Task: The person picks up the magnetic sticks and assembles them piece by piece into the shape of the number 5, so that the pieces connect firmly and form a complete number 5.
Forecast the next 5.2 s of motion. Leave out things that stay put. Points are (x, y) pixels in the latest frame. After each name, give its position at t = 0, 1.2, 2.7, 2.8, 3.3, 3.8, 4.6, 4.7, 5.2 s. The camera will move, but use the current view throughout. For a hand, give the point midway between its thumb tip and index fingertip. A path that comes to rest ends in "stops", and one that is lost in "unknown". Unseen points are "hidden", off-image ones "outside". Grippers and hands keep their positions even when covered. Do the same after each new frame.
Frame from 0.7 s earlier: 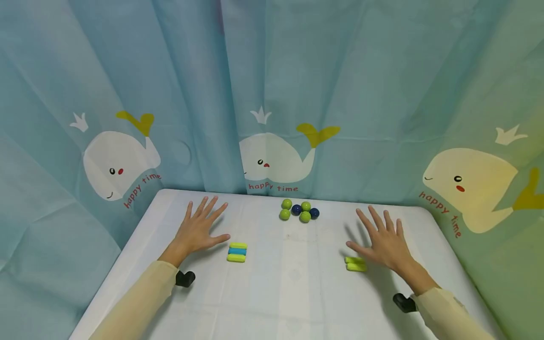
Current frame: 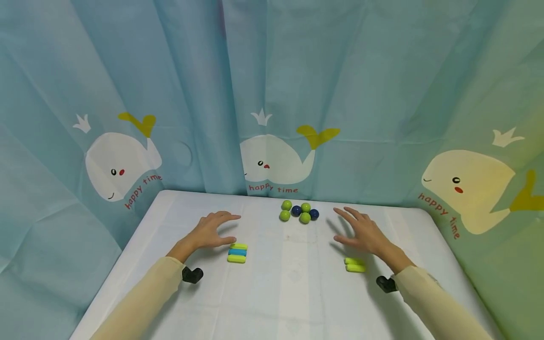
dark blue magnetic ball: (314, 214) (314, 214) (316, 221) (316, 224) (309, 236) (306, 241) (309, 243) stops
lime green magnetic stick: (238, 246) (238, 246) (238, 244) (238, 245) (244, 242) (258, 240) (289, 242) (290, 241) (297, 241)
left hand: (248, 229) (253, 241) (251, 245) (252, 245) (258, 242) (271, 241) (302, 243) (304, 243) (310, 242)
right hand: (346, 224) (324, 215) (326, 221) (326, 224) (318, 237) (317, 242) (320, 244) stops

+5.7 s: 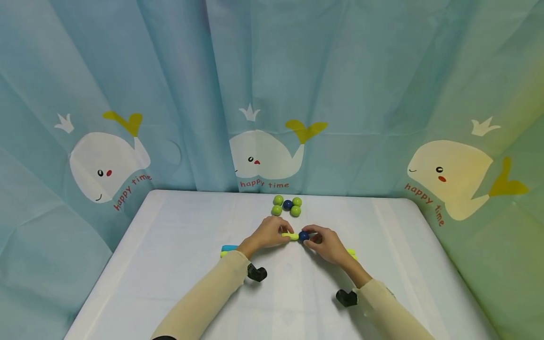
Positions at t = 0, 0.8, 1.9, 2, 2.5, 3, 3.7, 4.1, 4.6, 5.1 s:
green magnetic ball: (276, 211) (276, 211) (277, 210) (276, 209) (277, 210) (276, 213) (270, 230) stops
left hand: (302, 236) (291, 213) (290, 210) (289, 210) (290, 210) (289, 214) (284, 230) stops

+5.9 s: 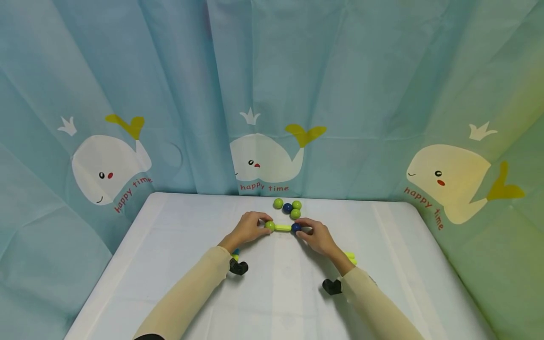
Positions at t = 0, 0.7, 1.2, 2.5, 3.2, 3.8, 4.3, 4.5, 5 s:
light blue magnetic stick: (235, 251) (235, 251) (235, 251) (232, 252) (233, 249) (244, 241) (256, 241) (259, 241) (265, 240)
left hand: (283, 226) (279, 224) (260, 234) (246, 250) (246, 250) (256, 240) (268, 237) (270, 235) (275, 234)

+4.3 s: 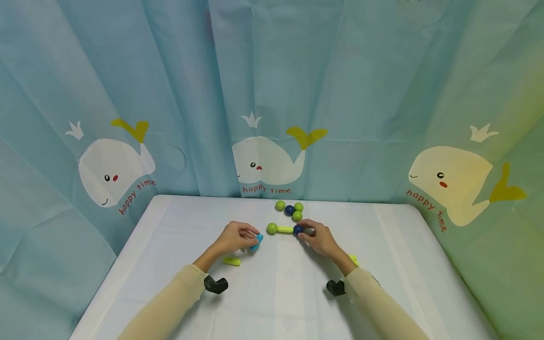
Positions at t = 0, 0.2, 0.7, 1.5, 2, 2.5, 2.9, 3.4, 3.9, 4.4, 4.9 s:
light blue magnetic stick: (257, 242) (260, 242) (266, 241) (271, 240) stops
left hand: (269, 239) (272, 237) (277, 236) (281, 236) (281, 236) (282, 237) (281, 235) (279, 217) (288, 204) (293, 204) (292, 205)

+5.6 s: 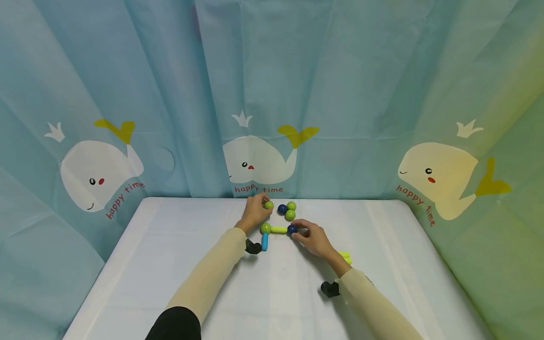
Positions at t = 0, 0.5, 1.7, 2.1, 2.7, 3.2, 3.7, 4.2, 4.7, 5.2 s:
green magnetic ball: (269, 205) (262, 206) (257, 246) (259, 253) stops
left hand: (281, 205) (274, 206) (270, 246) (273, 253) stops
right hand: (303, 230) (303, 229) (304, 227) (303, 227) (305, 223) (295, 226) (279, 235) (275, 241) (275, 243) (274, 238)

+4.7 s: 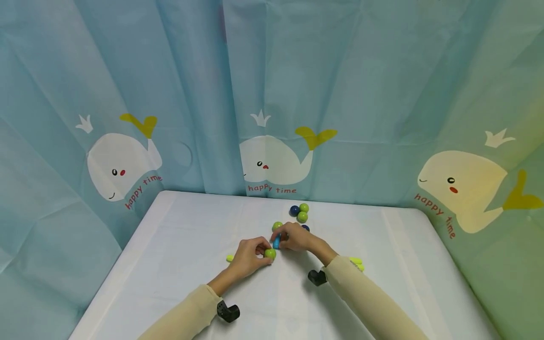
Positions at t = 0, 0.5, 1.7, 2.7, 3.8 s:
right hand: (286, 244) (286, 239) (288, 241) (329, 241) (357, 258)

